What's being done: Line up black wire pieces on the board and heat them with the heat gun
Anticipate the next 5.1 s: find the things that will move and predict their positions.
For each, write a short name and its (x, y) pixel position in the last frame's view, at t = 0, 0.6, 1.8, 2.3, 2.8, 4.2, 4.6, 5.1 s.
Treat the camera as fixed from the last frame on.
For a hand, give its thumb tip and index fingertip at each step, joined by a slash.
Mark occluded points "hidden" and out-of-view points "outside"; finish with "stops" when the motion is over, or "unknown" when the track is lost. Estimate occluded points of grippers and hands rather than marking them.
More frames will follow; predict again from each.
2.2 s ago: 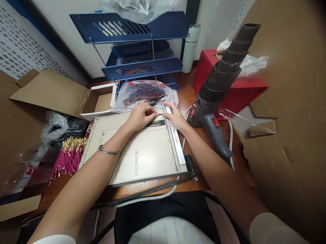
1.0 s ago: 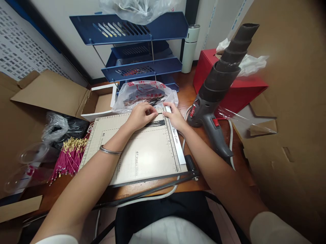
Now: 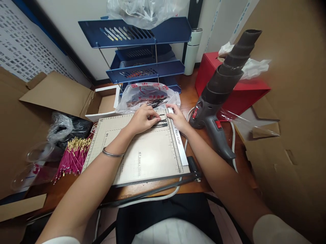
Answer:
right hand: (167, 115)/(165, 105) (167, 115)/(164, 106) (165, 116)/(165, 106) (166, 116)/(165, 106) (165, 116)/(165, 106) (166, 118)/(165, 106) (165, 119)/(166, 105) (165, 120)/(164, 121)

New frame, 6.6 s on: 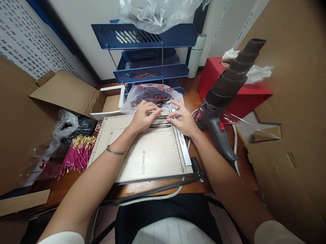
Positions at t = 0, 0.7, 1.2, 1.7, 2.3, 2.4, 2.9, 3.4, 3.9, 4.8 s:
pink wire with gold tip: hidden hidden hidden hidden hidden hidden hidden hidden (150, 88) (85, 147)
left hand: (161, 109)/(162, 114) (163, 123)/(160, 123) (163, 123)/(161, 124) (161, 123)/(162, 124) (165, 110)/(164, 111) (170, 106)/(170, 107) (179, 113)/(181, 107) (178, 103)/(176, 102) (153, 89)/(151, 95) (88, 144)/(84, 146)
right hand: (167, 119)/(167, 120) (169, 116)/(172, 107) (167, 121)/(167, 119) (168, 122)/(168, 123) (175, 113)/(176, 118) (181, 109)/(182, 119) (179, 112)/(183, 122) (178, 111)/(182, 122) (178, 113)/(183, 122) (177, 114)/(182, 123)

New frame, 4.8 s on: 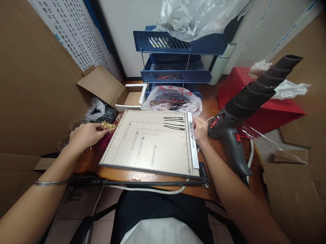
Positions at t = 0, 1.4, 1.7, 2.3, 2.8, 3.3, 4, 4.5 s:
left hand: (110, 129)/(106, 130) (178, 119)/(178, 121) stops
right hand: (192, 117)/(196, 127) (184, 119)/(188, 110) (184, 120)/(188, 111) (182, 120)/(188, 111) (184, 120)/(189, 111) stops

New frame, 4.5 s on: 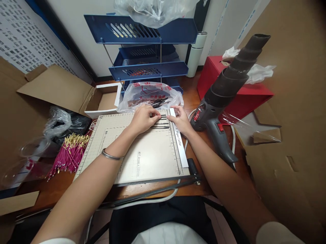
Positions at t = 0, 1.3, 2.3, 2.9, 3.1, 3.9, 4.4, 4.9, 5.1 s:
left hand: (160, 116)/(160, 118) (161, 122)/(160, 124) (161, 120)/(159, 122) (161, 120)/(160, 122) (162, 123)/(160, 123) (162, 126)/(160, 127) (161, 129)/(158, 130) (162, 124)/(159, 126) (161, 124)/(159, 126)
right hand: (166, 116)/(171, 107) (165, 120)/(169, 106) (166, 120)/(169, 106) (166, 120)/(169, 105) (168, 120)/(169, 106) (164, 123)/(169, 104) stops

